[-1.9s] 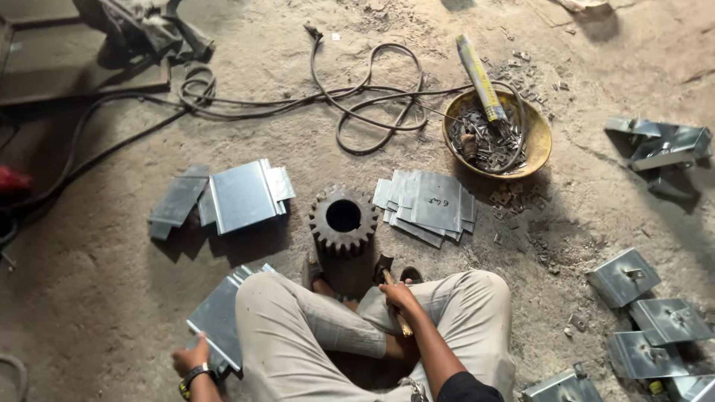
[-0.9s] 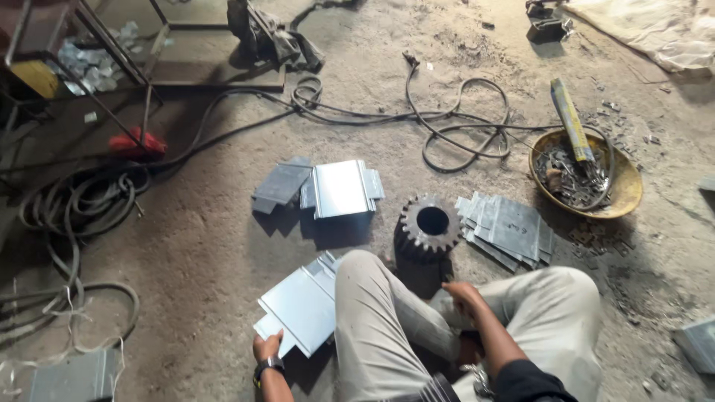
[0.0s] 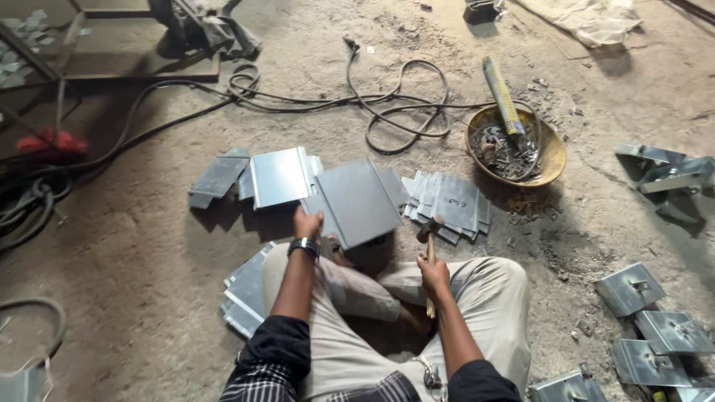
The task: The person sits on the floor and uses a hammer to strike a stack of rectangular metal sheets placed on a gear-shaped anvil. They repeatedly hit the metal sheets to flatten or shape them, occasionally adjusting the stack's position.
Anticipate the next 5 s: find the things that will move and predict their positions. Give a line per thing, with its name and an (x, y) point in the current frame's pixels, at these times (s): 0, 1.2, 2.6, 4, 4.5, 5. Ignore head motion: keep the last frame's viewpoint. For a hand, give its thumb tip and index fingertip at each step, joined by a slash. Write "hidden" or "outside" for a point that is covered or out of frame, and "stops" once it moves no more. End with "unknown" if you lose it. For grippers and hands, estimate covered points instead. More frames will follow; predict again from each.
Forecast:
hammer with wooden handle: (431, 251) (443, 229) (410, 210) (514, 138) (433, 170) (396, 215)
tabbed metal sheet with black writing: (356, 203) (364, 202) (357, 229) stops
left hand: (321, 212)/(314, 206) (346, 232)/(352, 223) (338, 234)/(310, 228) stops
right hand: (417, 260)/(420, 271) (431, 239)/(430, 249) (403, 231)/(404, 241) (468, 164)/(454, 163) (423, 191)/(420, 204) (395, 223)/(398, 235)

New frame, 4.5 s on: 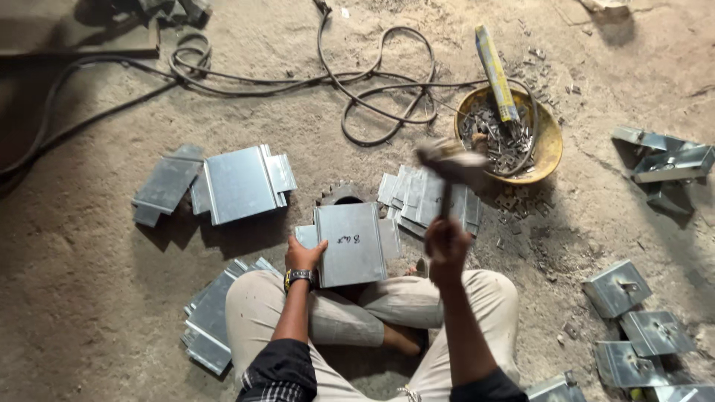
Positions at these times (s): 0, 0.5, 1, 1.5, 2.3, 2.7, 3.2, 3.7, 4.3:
hammer with wooden handle: (446, 195) (393, 228) (568, 261) (476, 207) (554, 238) (400, 225) (506, 253) (512, 217) (415, 217)
tabbed metal sheet with black writing: (350, 243) (348, 243) (350, 242) (351, 240) (352, 238) (350, 235) (350, 231) (349, 226) (348, 223)
left hand: (326, 243)/(295, 239) (325, 242)/(295, 239) (326, 242)/(297, 239) (327, 240)/(298, 240) (328, 237)/(300, 238) (328, 236)/(299, 237) (326, 232)/(299, 234) (326, 227)/(299, 230) (324, 221)/(297, 225)
right hand: (434, 223)/(429, 234) (392, 238)/(395, 251) (484, 255)/(473, 234) (460, 234)/(440, 241) (488, 259)/(469, 238) (400, 245)/(398, 256) (461, 246)/(451, 235) (466, 246)/(449, 244) (412, 246)/(405, 255)

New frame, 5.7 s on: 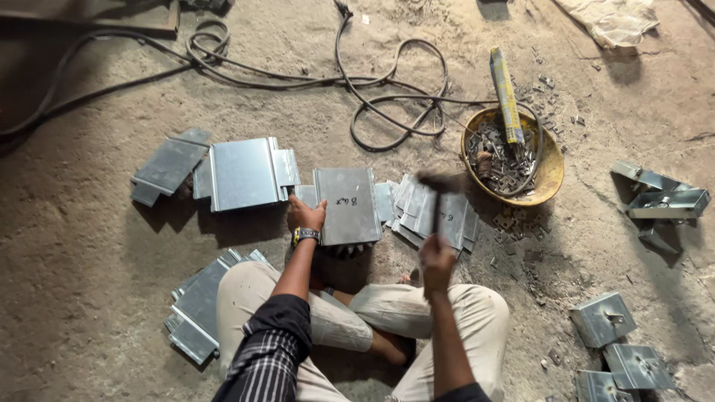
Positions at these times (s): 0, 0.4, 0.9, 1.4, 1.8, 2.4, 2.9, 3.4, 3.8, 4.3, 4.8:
hammer with wooden handle: (437, 212) (559, 275) (559, 219) (414, 208) (519, 256) (555, 257) (527, 218) (428, 213) (435, 234) (496, 251) (459, 241)
right hand: (435, 235)/(423, 247) (490, 264)/(480, 237) (509, 251)/(488, 239) (409, 235)/(403, 246) (458, 256)/(445, 245) (487, 260)/(470, 241) (479, 248)/(464, 245) (428, 246)/(417, 255) (414, 252)/(408, 250) (449, 268)/(442, 258) (444, 269)/(435, 266)

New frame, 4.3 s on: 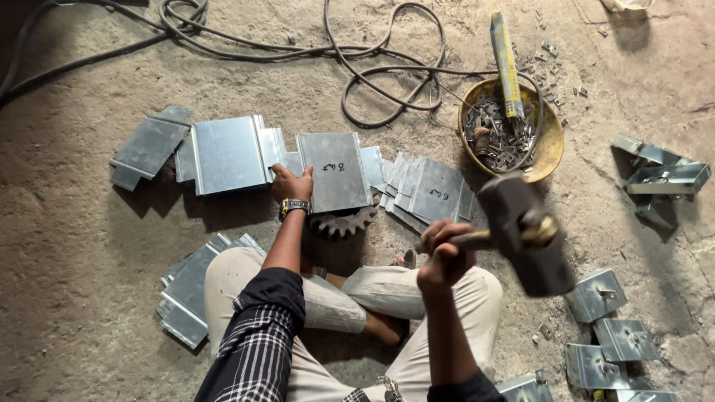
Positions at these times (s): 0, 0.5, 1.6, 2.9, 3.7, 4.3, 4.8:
hammer with wooden handle: (492, 238) (453, 227) (398, 218) (382, 219) (412, 210) stops
tabbed metal sheet with black writing: (334, 172) (333, 171) (330, 172) (336, 198) (338, 204) (339, 209) (339, 210)
left hand: (311, 168)/(283, 172) (310, 169)/(282, 173) (306, 167)/(277, 172) (314, 197)/(285, 197) (315, 202)/(286, 200) stops
right hand: (442, 256)/(435, 244) (437, 256)/(427, 252) (397, 241)/(392, 258) (389, 242)/(385, 233) (410, 248)/(411, 233) stops

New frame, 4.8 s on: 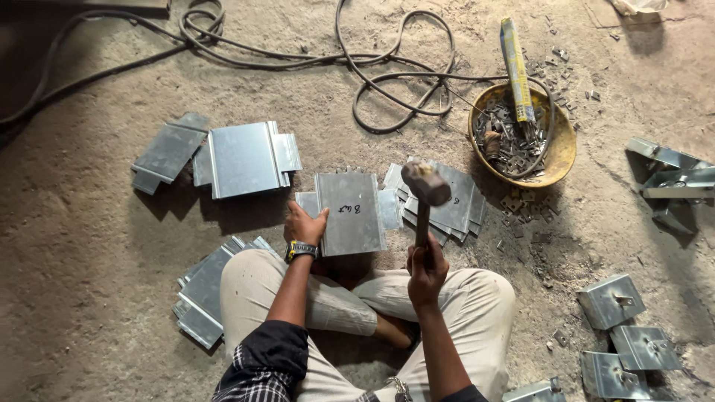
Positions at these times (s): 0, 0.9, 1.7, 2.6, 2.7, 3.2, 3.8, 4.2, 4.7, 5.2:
hammer with wooden handle: (423, 213) (406, 211) (409, 212) (414, 202) (406, 209) (403, 200) (390, 208) (388, 217) (392, 208) (400, 207)
tabbed metal sheet with black writing: (349, 213) (348, 217) (347, 223) stops
left hand: (326, 211)/(297, 209) (325, 215)/(295, 213) (325, 218)/(294, 215) stops
right hand: (417, 251)/(417, 235) (408, 245)/(406, 232) (406, 240)/(406, 227) (409, 238)/(406, 226) (402, 233)/(397, 225) (401, 227)/(397, 216) (393, 233)/(391, 227) (393, 239)/(392, 230) (393, 236)/(393, 224) (398, 235)/(396, 225)

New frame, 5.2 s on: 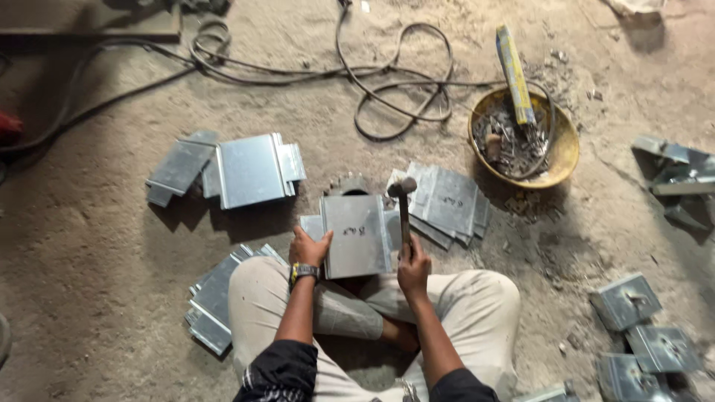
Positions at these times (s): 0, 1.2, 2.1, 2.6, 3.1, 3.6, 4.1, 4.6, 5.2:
hammer with wooden handle: (404, 217) (405, 221) (405, 222) (402, 225) (397, 226) (390, 231) (387, 230) (394, 227) (411, 226)
tabbed metal sheet with black writing: (354, 234) (336, 229) (335, 226) (337, 226) (335, 223) (332, 218) (332, 215) stops
left hand: (331, 235)/(301, 234) (314, 225)/(288, 225) (309, 223)/(286, 224) (311, 223)/(287, 223) (307, 220)/(285, 222) (305, 212)/(283, 215) (306, 212)/(283, 214) (306, 208)/(284, 210) (304, 205)/(281, 205)
right hand: (403, 244)/(401, 234) (406, 252)/(403, 241) (403, 248)/(405, 232) (404, 250)/(405, 232) (399, 251)/(397, 234) (399, 249)/(399, 233) (394, 254)/(395, 241) (400, 252)/(400, 236) (414, 257)/(412, 240)

